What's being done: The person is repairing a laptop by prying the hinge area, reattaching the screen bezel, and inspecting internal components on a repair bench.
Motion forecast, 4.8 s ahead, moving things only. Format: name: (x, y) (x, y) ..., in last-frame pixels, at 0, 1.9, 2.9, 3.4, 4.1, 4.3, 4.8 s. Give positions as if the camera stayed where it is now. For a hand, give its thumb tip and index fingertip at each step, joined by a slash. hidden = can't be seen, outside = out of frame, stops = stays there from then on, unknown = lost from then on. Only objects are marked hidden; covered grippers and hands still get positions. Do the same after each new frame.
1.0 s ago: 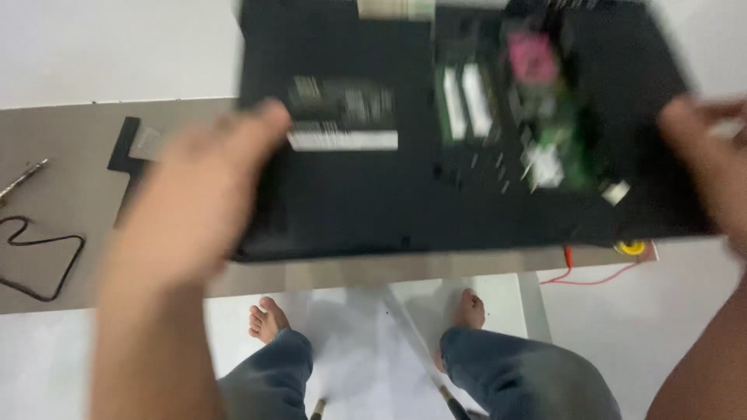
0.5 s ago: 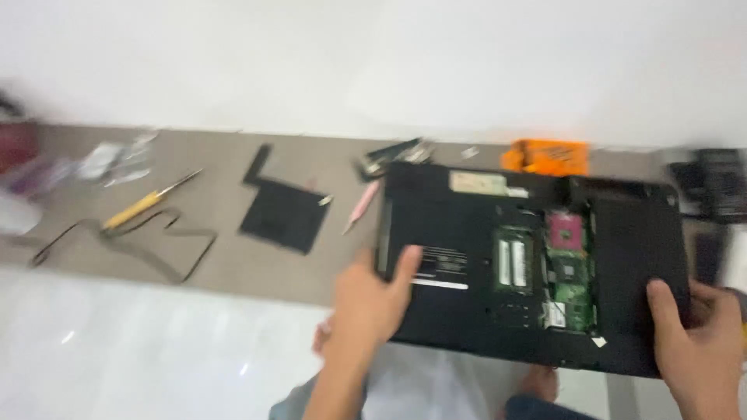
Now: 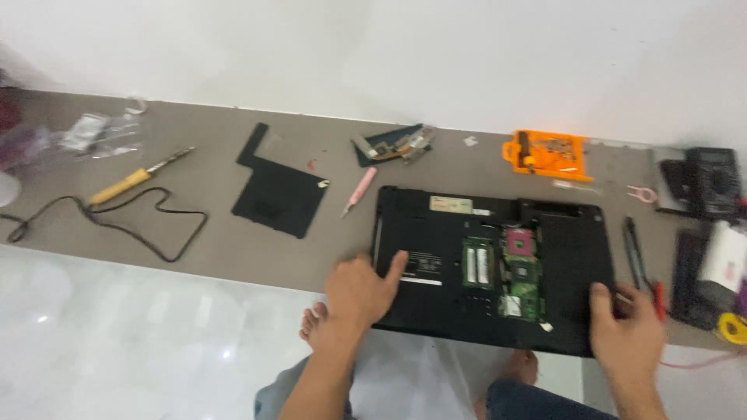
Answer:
black multimeter: (713, 181) (713, 181) (713, 181) (712, 172) (725, 164) (704, 172) (711, 161)
right hand: (599, 288)/(614, 290) outside (715, 278)/outside (688, 185)/(743, 173) (699, 197)/outside (676, 207)/(735, 172) (427, 177)/(403, 134)

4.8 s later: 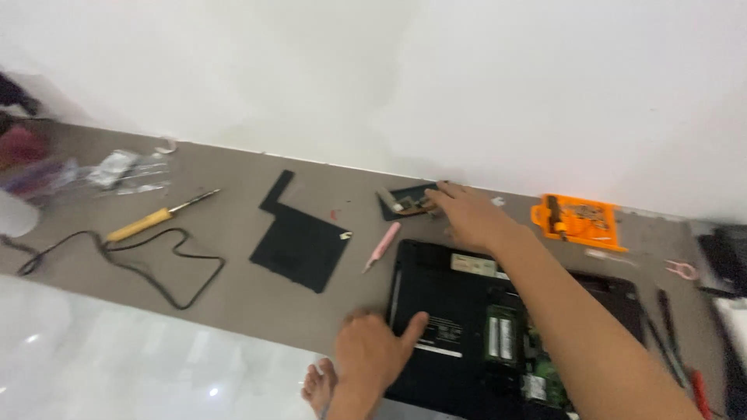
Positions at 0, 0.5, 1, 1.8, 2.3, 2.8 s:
heatsink with copper pipe: (414, 205) (443, 217) (463, 212) stops
right hand: (450, 234)/(428, 190) (465, 240)/(460, 218) (484, 237)/(482, 208) (550, 390)/(538, 365) (549, 383)/(537, 374) (537, 388)/(532, 386)

